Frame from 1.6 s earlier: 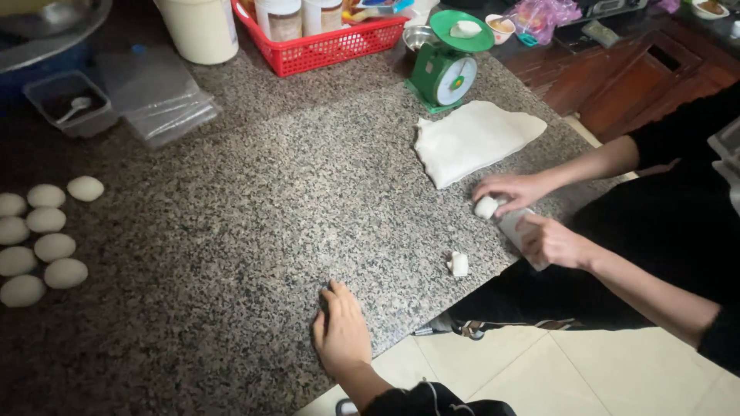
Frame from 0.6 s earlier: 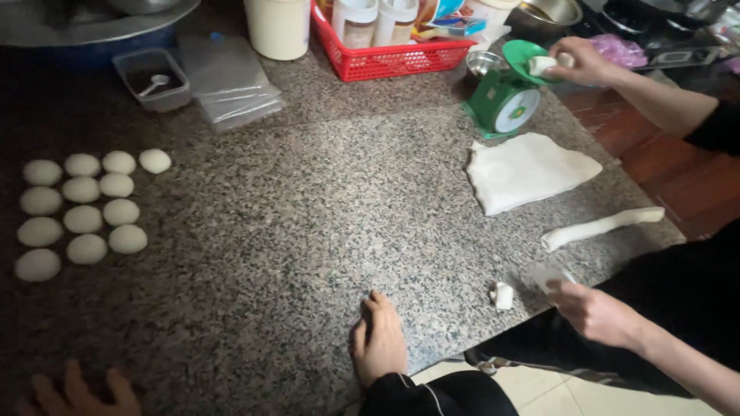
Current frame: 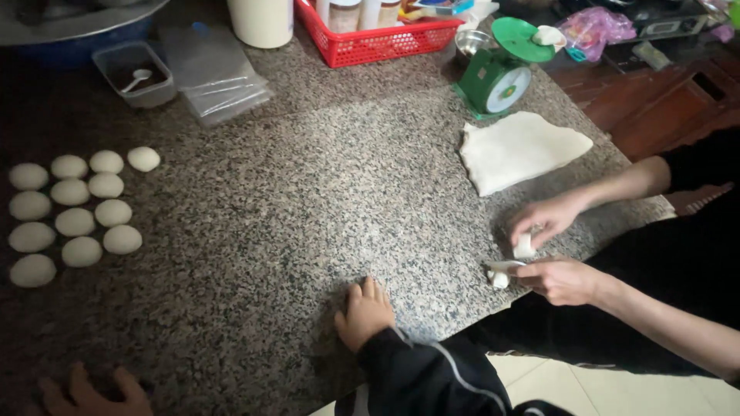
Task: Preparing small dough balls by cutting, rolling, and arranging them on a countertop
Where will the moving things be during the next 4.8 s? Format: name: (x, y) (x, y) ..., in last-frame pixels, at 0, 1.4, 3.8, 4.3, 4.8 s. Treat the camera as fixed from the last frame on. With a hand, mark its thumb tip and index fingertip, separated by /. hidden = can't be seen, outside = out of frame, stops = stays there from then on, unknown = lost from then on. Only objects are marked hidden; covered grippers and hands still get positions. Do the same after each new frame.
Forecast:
white dough ball: hidden (402, 211) (368, 253) (358, 289) (324, 289)
right hand: (338, 315)/(352, 289) (381, 309)/(372, 285) (353, 257)/(351, 234) (347, 282)/(340, 273) (320, 284)/(314, 266)

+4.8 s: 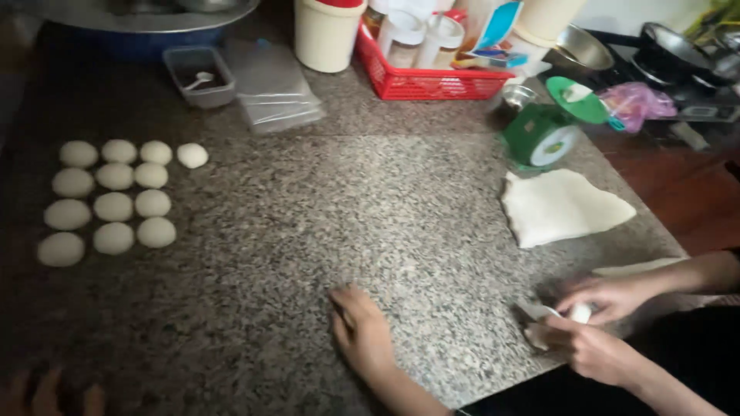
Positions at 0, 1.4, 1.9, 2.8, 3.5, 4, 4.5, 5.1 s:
white dough ball: (348, 319) (342, 306) (354, 302) (336, 299) (195, 165) (197, 185) (197, 185) (194, 179)
right hand: (340, 313)/(336, 292) (333, 305)/(334, 279) (341, 300)/(347, 275) (314, 304)/(343, 268) (188, 185)/(207, 160) (186, 154)/(207, 143) (185, 152)/(203, 145) (191, 177)/(206, 170)

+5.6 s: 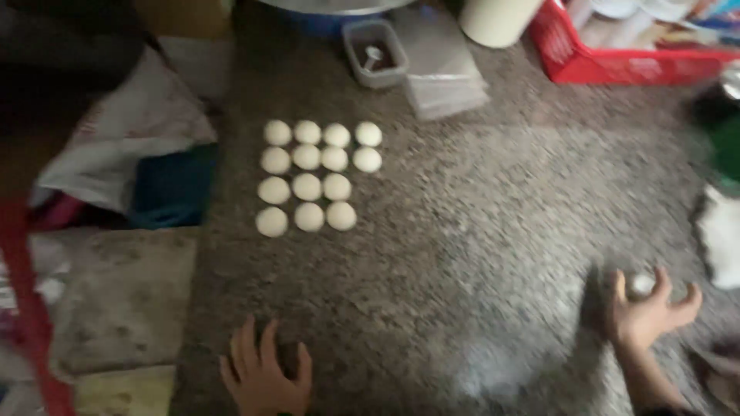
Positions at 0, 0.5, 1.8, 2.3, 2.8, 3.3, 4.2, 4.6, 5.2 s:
white dough ball: (641, 284) (574, 375) (536, 282) (503, 279) (477, 277) (460, 293) (434, 271) (427, 264) (378, 185)
right hand: (613, 272)/(649, 266) (564, 350)/(562, 329) (519, 280)/(527, 255) (488, 269)/(493, 247) (468, 272)/(467, 249) (453, 289)/(453, 266) (417, 271)/(435, 238) (407, 265)/(439, 231) (369, 204)/(397, 172)

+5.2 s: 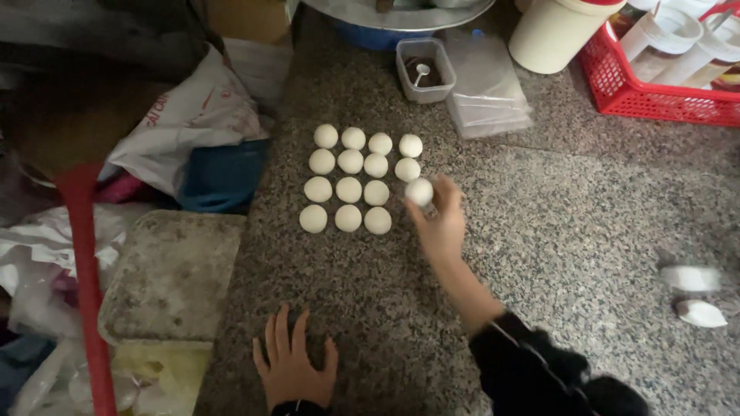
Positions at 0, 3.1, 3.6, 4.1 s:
white dough ball: (701, 313) (630, 336) (598, 327) (570, 328)
right hand: (407, 210)/(437, 182) (613, 323)/(613, 310) (590, 319)/(590, 299) (554, 327)/(585, 305)

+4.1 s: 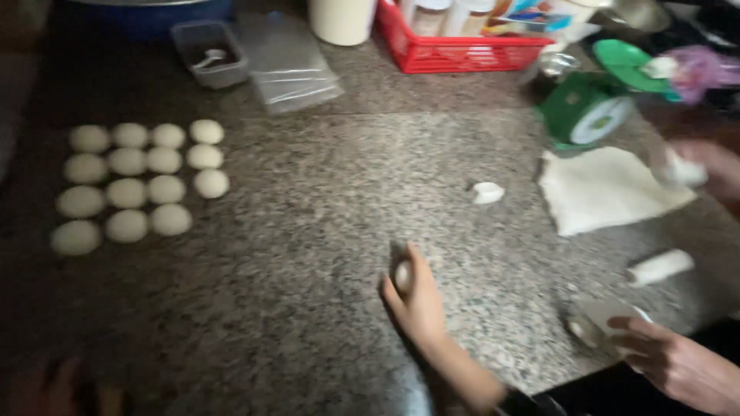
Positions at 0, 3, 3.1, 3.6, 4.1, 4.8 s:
white dough ball: (404, 276) (214, 218) stops
white dough ball: hidden hidden (463, 309) (431, 273) (419, 253) (369, 236)
right hand: (389, 279)/(411, 249) (440, 333)/(426, 311) (448, 313)/(452, 274) (421, 276)/(425, 248) (409, 254)/(405, 236) (359, 237)/(361, 217)

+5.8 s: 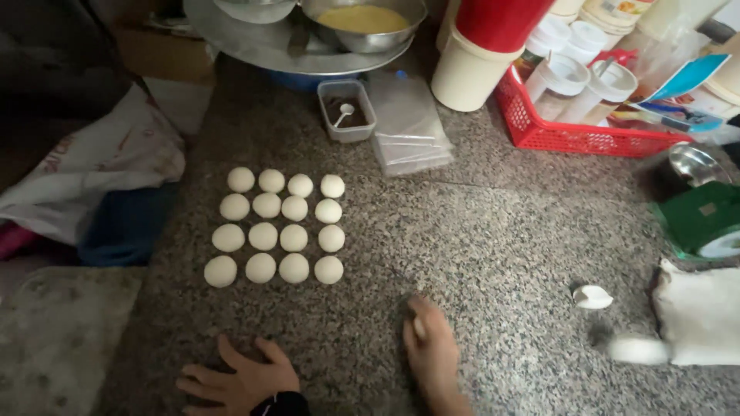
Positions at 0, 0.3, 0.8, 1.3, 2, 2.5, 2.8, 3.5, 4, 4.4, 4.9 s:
white dough ball: (420, 328) (438, 317) (415, 334) (357, 184) (364, 187) stops
white dough piece: hidden (607, 338) (607, 338) (607, 338) (616, 332) (555, 380) (517, 370) outside outside (461, 397) (453, 375)
left hand: (259, 341)/(218, 347) (259, 339)/(219, 347) (261, 340)/(222, 347) (255, 334)/(218, 342) (254, 340)/(215, 346) (246, 336)/(208, 336) (243, 338)/(212, 334) (252, 329)/(217, 330) (255, 335)/(217, 334) (255, 337)/(215, 335) (260, 340)/(216, 345)
right hand: (411, 324)/(410, 301) (422, 318)/(438, 293) (410, 352)/(433, 325) (353, 197)/(366, 178) (629, 348)/(632, 333) (554, 399)/(592, 383) (501, 367)/(504, 345) outside/(519, 398) outside/(522, 397) (451, 374)/(475, 349) (432, 365)/(457, 333)

